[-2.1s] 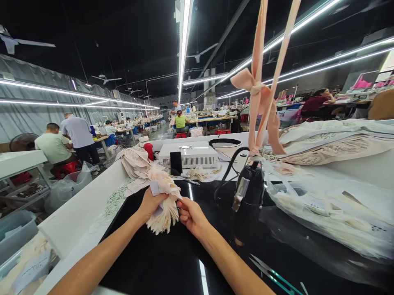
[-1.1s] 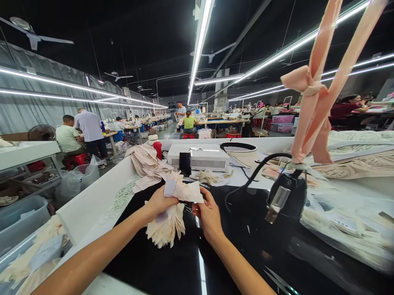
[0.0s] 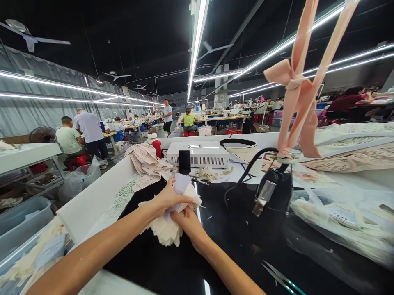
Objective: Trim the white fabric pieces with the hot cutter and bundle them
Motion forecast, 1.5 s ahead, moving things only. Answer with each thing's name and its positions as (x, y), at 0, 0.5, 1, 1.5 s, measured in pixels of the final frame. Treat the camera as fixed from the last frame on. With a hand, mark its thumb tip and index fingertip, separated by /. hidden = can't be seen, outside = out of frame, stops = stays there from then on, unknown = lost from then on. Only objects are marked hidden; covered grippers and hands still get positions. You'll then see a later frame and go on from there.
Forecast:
left hand: (191, 200)/(179, 180) (168, 188)/(174, 181) unknown
right hand: (173, 213)/(169, 202) (175, 209)/(170, 198) (175, 207)/(171, 196) (178, 203)/(173, 196)

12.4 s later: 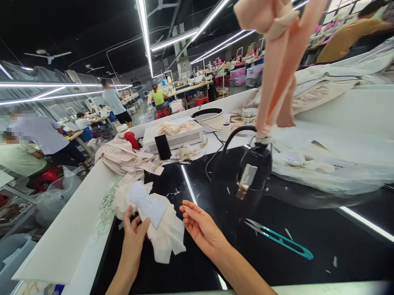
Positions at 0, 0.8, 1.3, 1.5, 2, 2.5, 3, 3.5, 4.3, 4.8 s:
cream fabric bundle with paper label: (151, 215) (151, 216) (152, 216) (155, 216) (152, 225) (158, 240) (163, 244) (157, 252) (153, 250) (159, 238)
left hand: (147, 217)/(130, 207) (133, 210)/(136, 209) (139, 199)/(143, 207) (145, 194)/(145, 205) (148, 206)/(152, 206) (161, 225)/(160, 214) (160, 223)/(162, 219) (156, 224)/(164, 224) (144, 216)/(161, 218) (146, 243)/(156, 229)
right hand: (184, 207)/(183, 202) (181, 207)/(182, 202) (180, 210)/(182, 204) (180, 210)/(182, 204) (178, 206)/(175, 203) (173, 223)/(166, 216) (174, 226)/(169, 222) (168, 236)/(164, 234) (162, 229)/(158, 224) (168, 233)/(160, 208)

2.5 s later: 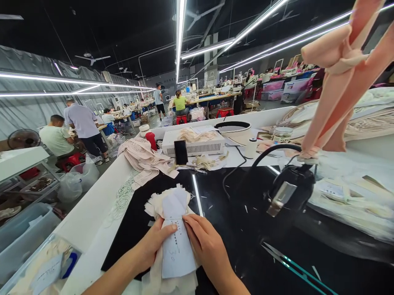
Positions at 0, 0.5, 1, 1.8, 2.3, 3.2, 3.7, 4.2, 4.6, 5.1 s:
cream fabric bundle with paper label: (172, 238) (176, 243) (170, 249) (166, 246) (173, 237) (134, 262) (140, 262) (140, 263) (144, 267) (150, 269)
thin pale green rubber band: hidden hidden hidden hidden hidden (140, 253) (142, 246) (143, 240) (148, 242) (154, 243)
left hand: (177, 224)/(174, 215) (176, 222)/(175, 220) (172, 222)/(178, 225) (161, 212)/(175, 219) (161, 237)/(170, 228) (123, 255)/(157, 239) (136, 264)/(157, 254) (152, 254)/(159, 244) (160, 256)/(165, 244) (165, 257)/(170, 252)
right hand: (189, 226)/(183, 217) (189, 229)/(186, 223) (183, 236)/(180, 233) (179, 228)/(175, 223) (182, 234)/(176, 209) (167, 230)/(140, 220) (167, 216)/(149, 201) (149, 238)/(145, 240) (158, 242)/(154, 246) (171, 246)/(163, 253)

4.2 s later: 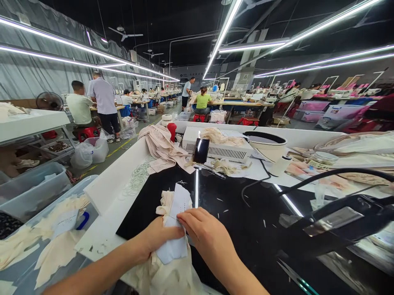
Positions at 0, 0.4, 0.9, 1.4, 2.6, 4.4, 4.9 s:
cream fabric bundle with paper label: (172, 237) (174, 241) (178, 244) (178, 247) (194, 254) (190, 246) (188, 246)
thin pale green rubber band: (175, 219) (178, 222) (183, 224) (186, 228) (208, 235) (229, 241) (227, 245)
left hand: (184, 233)/(185, 227) (191, 237)/(192, 229) (194, 239)/(195, 236) (195, 241)/(197, 237) (205, 245)/(201, 227) unknown
right hand: (183, 219)/(179, 220) (188, 225)/(185, 227) (202, 231)/(192, 235) (199, 229)/(194, 231) (219, 229)/(215, 227) (242, 247)/(230, 251) (232, 247)/(228, 258)

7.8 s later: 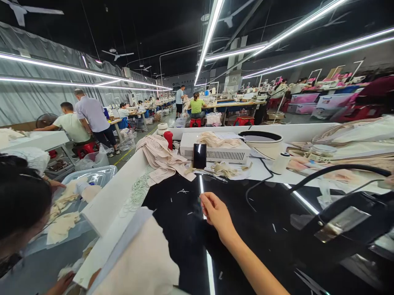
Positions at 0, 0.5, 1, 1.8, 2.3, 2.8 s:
cream fabric bundle with paper label: hidden hidden (134, 250) (153, 207) (155, 206) (157, 200)
thin pale green rubber band: (201, 205) (146, 193) hidden hidden hidden hidden
right hand: (200, 194)/(200, 201) (146, 184)/(144, 188) (161, 209)/(160, 214) (209, 239)/(199, 241) (207, 236)/(195, 238) (202, 230)/(198, 236)

